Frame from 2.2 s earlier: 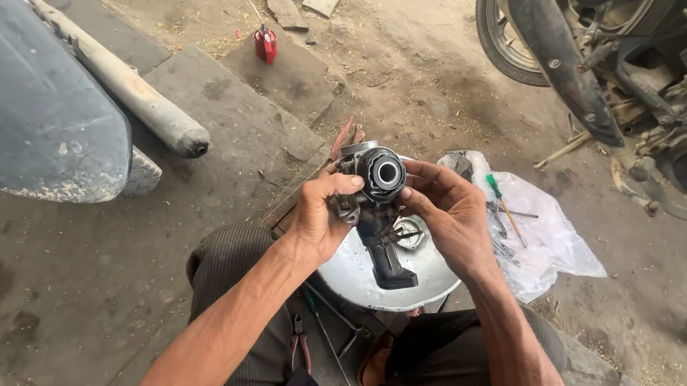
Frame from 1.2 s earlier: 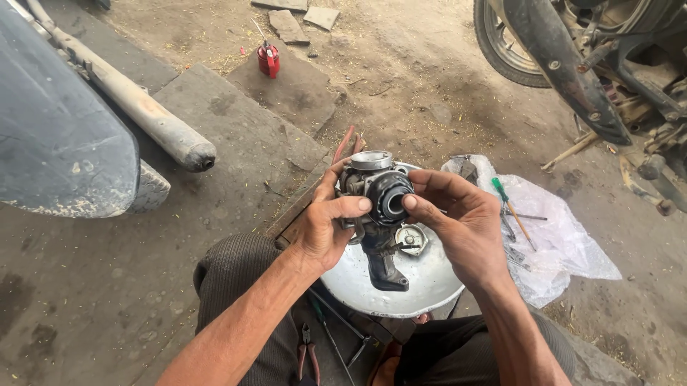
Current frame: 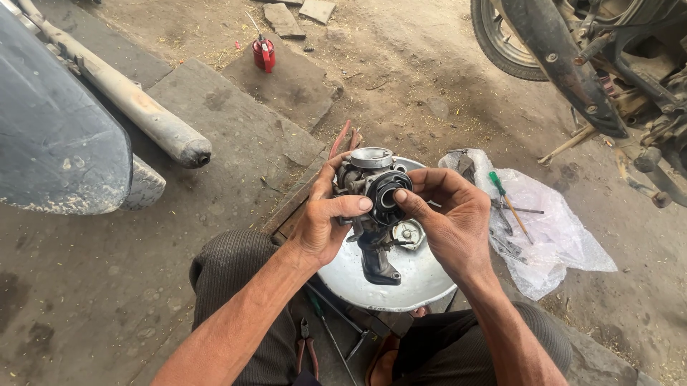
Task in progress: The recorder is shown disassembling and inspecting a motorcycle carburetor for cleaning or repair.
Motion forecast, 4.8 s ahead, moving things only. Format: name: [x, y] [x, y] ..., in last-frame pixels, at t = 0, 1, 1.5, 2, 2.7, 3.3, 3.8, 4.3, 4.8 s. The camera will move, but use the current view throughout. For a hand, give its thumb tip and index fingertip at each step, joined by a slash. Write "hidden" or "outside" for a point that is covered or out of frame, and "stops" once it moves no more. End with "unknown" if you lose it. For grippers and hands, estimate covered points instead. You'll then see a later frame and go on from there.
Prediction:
motorcycle carburetor with intake pipe: [374, 210] [368, 208] [369, 205] [375, 205] [346, 202] [370, 190] [365, 219] [367, 209] [367, 209]
folded yellow banknote: hidden hidden hidden outside [448, 319] hidden hidden hidden hidden
left hand: [359, 205]/[359, 156] [350, 181]/[366, 164] [350, 184]/[366, 136] [352, 179]/[377, 153] [322, 190]/[348, 173] [319, 184]/[334, 168] [335, 192]/[338, 141] [348, 189]/[364, 148] [347, 190]/[349, 137]
right hand: [400, 197]/[404, 183] [383, 210]/[411, 158] [393, 202]/[432, 158] outside [505, 269]/[494, 256] outside unknown

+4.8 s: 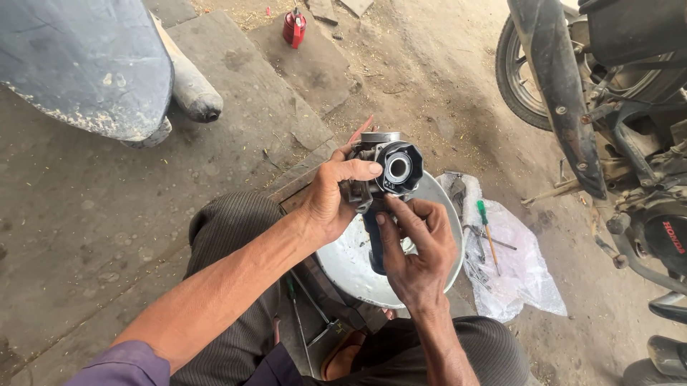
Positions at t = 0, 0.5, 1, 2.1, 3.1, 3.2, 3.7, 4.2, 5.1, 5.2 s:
motorcycle carburetor with intake pipe: [380, 191] [378, 191] [393, 208] [388, 225] [386, 225] [385, 225] stops
left hand: [372, 167]/[377, 121] [370, 170]/[374, 122] [379, 201]/[392, 142] [387, 189]/[401, 174] [380, 170]/[396, 181] [379, 170]/[395, 181] [381, 175]/[396, 180] stops
right hand: [380, 220]/[390, 197] [386, 218]/[390, 202] [419, 216]/[442, 188] [449, 213]/[454, 190] [411, 228]/[419, 219] [409, 228]/[418, 220] [407, 227]/[414, 221] [405, 228]/[416, 217] [399, 232]/[406, 223] [400, 232]/[406, 223]

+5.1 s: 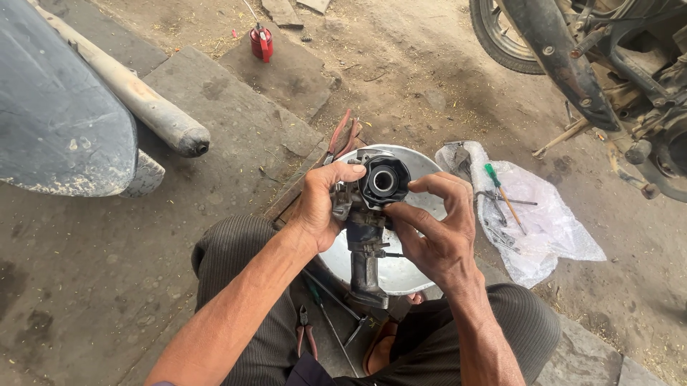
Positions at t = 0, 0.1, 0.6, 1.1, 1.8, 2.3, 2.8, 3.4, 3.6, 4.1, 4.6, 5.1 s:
motorcycle carburetor with intake pipe: [368, 214] [368, 214] [367, 212] [367, 209] [367, 208] [371, 204] [379, 212] [377, 210] stops
left hand: [356, 168]/[374, 168] [356, 168]/[374, 168] [356, 167]/[372, 169] [353, 165]/[368, 167] [349, 170]/[362, 156] [352, 176]/[370, 151] [361, 189]/[375, 156] [374, 182]/[382, 165] [373, 184]/[380, 165] [375, 192]/[379, 152] [376, 190]/[378, 150] [378, 187]/[376, 155]
right hand: [391, 218]/[391, 209] [392, 219]/[391, 210] [391, 213]/[388, 206] [388, 211]/[385, 206] [401, 196]/[401, 187] [402, 201]/[402, 195] [411, 200]/[420, 183] [409, 202]/[416, 187] [408, 201]/[414, 183] [409, 201]/[410, 186] [407, 195]/[410, 182] [407, 193]/[410, 182]

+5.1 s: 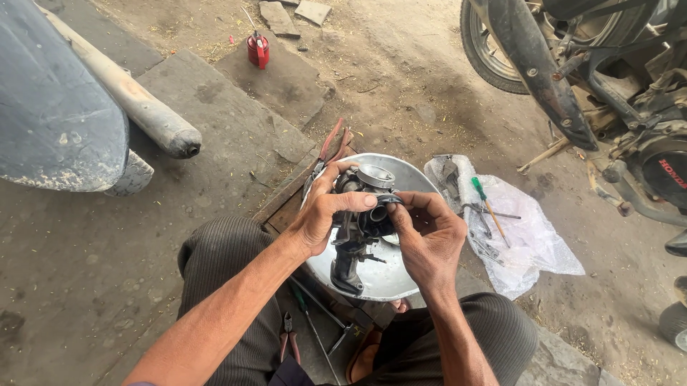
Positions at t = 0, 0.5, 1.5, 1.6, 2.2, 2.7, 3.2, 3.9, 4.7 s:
motorcycle carburetor with intake pipe: [363, 221] [365, 224] [362, 231] [363, 231] [361, 233] [360, 229] [362, 227] [368, 201] [342, 208]
left hand: [365, 202]/[364, 170] [364, 186]/[368, 178] [362, 187]/[371, 186] [363, 187]/[372, 188] [356, 173]/[371, 187] [350, 169]/[369, 178] [351, 163]/[370, 175] [356, 160]/[368, 159] [316, 153]/[325, 147]
right hand: [393, 208]/[396, 198] [392, 209]/[399, 195] [402, 211]/[400, 200] [402, 211]/[402, 200] [399, 208]/[401, 195] [396, 212]/[401, 193] [391, 214]/[401, 193] [356, 239]/[367, 208] [439, 192]/[441, 180]

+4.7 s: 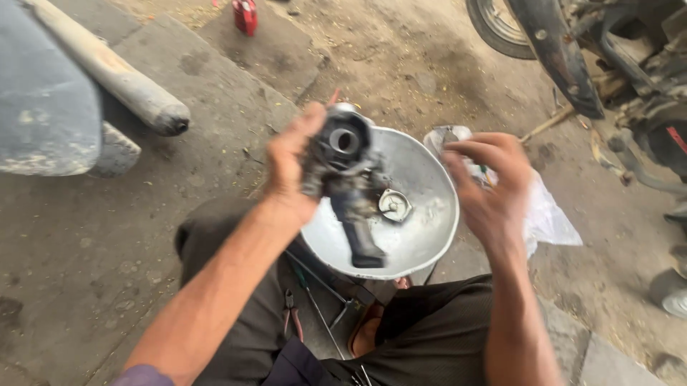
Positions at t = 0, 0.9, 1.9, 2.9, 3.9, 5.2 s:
motorcycle carburetor with intake pipe: [346, 175] [314, 161] [343, 170] [339, 158] [326, 149] [323, 155]
round metal carburetor cap: [394, 205] [394, 205] [394, 205] [394, 205] hidden [407, 191]
long coil spring: hidden [377, 159] [408, 127] [369, 83] [363, 83] [343, 98]
left hand: [317, 113]/[326, 107] [262, 86]/[299, 96] [305, 99]/[332, 91] [291, 83]/[334, 89] [300, 86]/[333, 102] [273, 87]/[317, 98]
right hand: [453, 158]/[455, 144] [398, 170]/[393, 157] [419, 129]/[432, 102] [368, 127]/[373, 47] [332, 170]/[324, 145] [414, 193]/[417, 190]

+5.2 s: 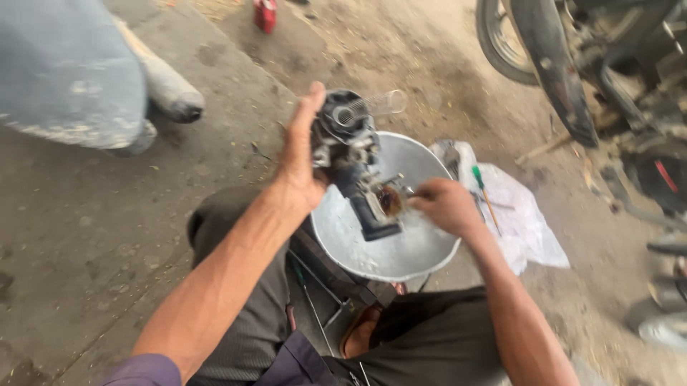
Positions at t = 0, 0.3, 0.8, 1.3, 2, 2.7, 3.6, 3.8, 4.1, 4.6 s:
motorcycle carburetor with intake pipe: [350, 157] [354, 158] [369, 166] [372, 171] [376, 163] stops
round metal carburetor cap: [410, 199] [442, 173] [457, 168] [469, 167] [493, 108] [478, 103] [466, 106] [463, 106] [462, 104] [453, 103]
long coil spring: [374, 106] [372, 95] [373, 133] [375, 136] [384, 119] [415, 108] [406, 116] stops
left hand: [314, 89]/[347, 104] [320, 87]/[350, 101] [344, 90]/[374, 95] [351, 95]/[371, 91] [344, 96]/[367, 95] [346, 96]/[356, 89] [344, 100]/[353, 90] stops
right hand: [415, 203]/[417, 200] [460, 171]/[454, 171] [446, 193]/[461, 140] [463, 187]/[476, 145] [547, 107]/[479, 96] [510, 111]/[473, 91] [481, 124]/[458, 90] [474, 127]/[455, 90] [458, 134]/[462, 81] [444, 133]/[456, 80]

